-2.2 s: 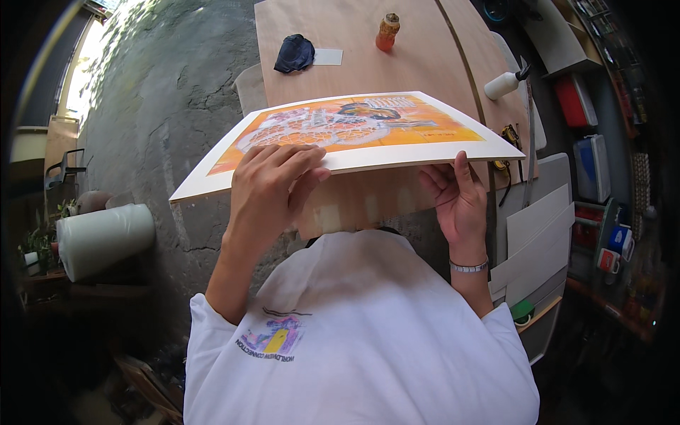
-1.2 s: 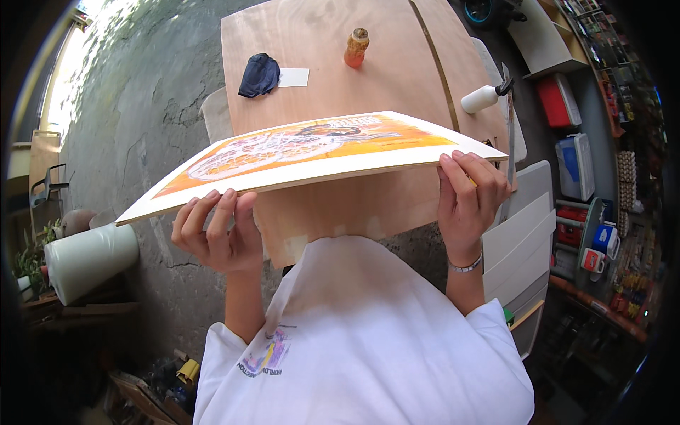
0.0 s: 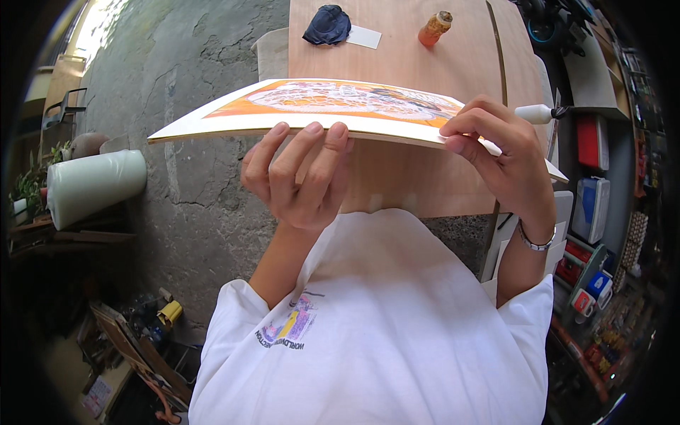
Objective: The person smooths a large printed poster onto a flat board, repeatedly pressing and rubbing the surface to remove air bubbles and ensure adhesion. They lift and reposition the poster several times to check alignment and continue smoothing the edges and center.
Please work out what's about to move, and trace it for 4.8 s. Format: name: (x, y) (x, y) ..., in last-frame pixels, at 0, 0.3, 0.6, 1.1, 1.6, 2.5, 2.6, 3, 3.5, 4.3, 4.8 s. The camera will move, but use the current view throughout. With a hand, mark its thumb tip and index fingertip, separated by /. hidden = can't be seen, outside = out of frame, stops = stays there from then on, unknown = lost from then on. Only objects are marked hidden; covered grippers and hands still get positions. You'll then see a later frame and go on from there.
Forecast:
orange artwork on white-bordered board: (345, 100) (350, 101) (350, 102) (349, 106) (327, 110) (351, 161) (352, 159) stops
left hand: (350, 142)/(344, 134) (343, 142)/(339, 138) (336, 142)/(337, 136) (342, 149)/(339, 137) (348, 158)/(346, 139) (326, 247)/(331, 242) (328, 249)/(333, 246) (332, 236)/(334, 238) (316, 228)/(322, 233) (267, 220)/(266, 225) (263, 218)/(251, 203)
right hand: (448, 142)/(452, 134) (449, 142)/(451, 136) (448, 143)/(449, 137) (447, 144)/(448, 138) (446, 149)/(451, 142) (381, 263)/(359, 252) (377, 263)/(359, 251) (363, 262)/(354, 243) (389, 247)/(405, 229) (429, 227)/(438, 212) (435, 199)/(442, 184)

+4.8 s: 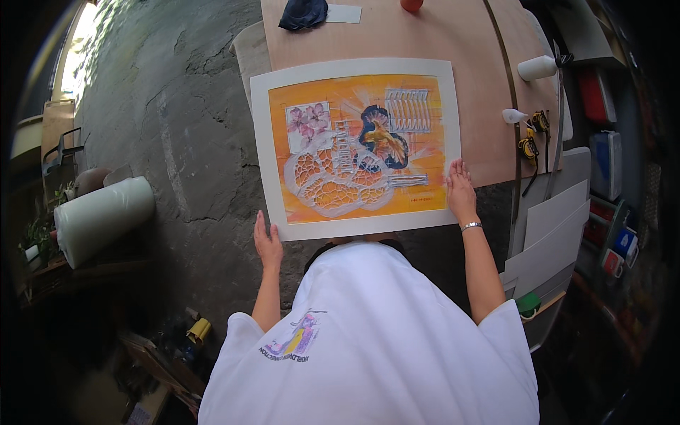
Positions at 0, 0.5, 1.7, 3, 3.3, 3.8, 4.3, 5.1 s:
left hand: (273, 225)/(259, 212) (283, 137)/(267, 119) (324, 91)/(319, 79) (426, 85)/(420, 73) (435, 97)/(437, 85) (437, 167)/(449, 152) (411, 247)/(421, 223) (288, 224)/(286, 225)
right hand: (449, 178)/(454, 161) (445, 120)/(446, 103) (334, 92)/(326, 80) (430, 87)/(426, 76) (443, 104)/(440, 92) (448, 175)/(450, 159) (429, 239)/(428, 220) (298, 217)/(283, 202)

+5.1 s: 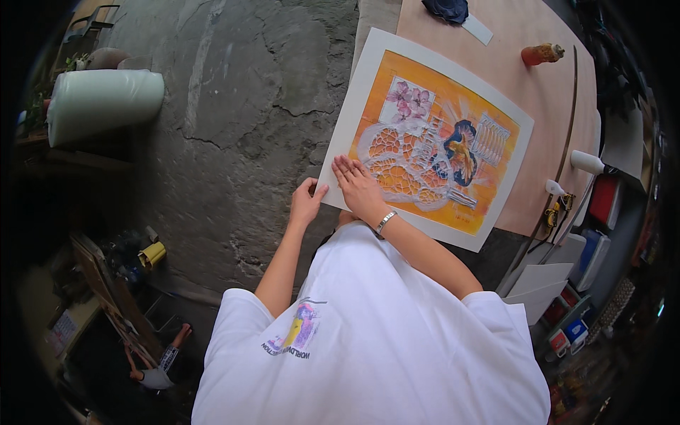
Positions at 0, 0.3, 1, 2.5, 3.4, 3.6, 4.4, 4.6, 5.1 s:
orange artwork on white-bordered board: (430, 142) (430, 142) (423, 148) (425, 146) (423, 158) (413, 154) (423, 151) (439, 193) (455, 198)
left hand: (326, 186)/(322, 186) (342, 149)/(330, 147) (366, 94)/(343, 95) (366, 94)/(341, 94) (398, 56)/(398, 38) (333, 84)/(320, 84) (325, 248)/(326, 245) (376, 301)/(373, 296) (407, 286)/(401, 287)
right hand: (344, 184)/(335, 163) (355, 133)/(350, 113) (417, 59)/(429, 57) (434, 75)/(446, 73) (495, 206)/(495, 213) (479, 235)/(475, 240) (507, 151)/(497, 153) (508, 118)/(501, 122) (496, 80)/(491, 88)

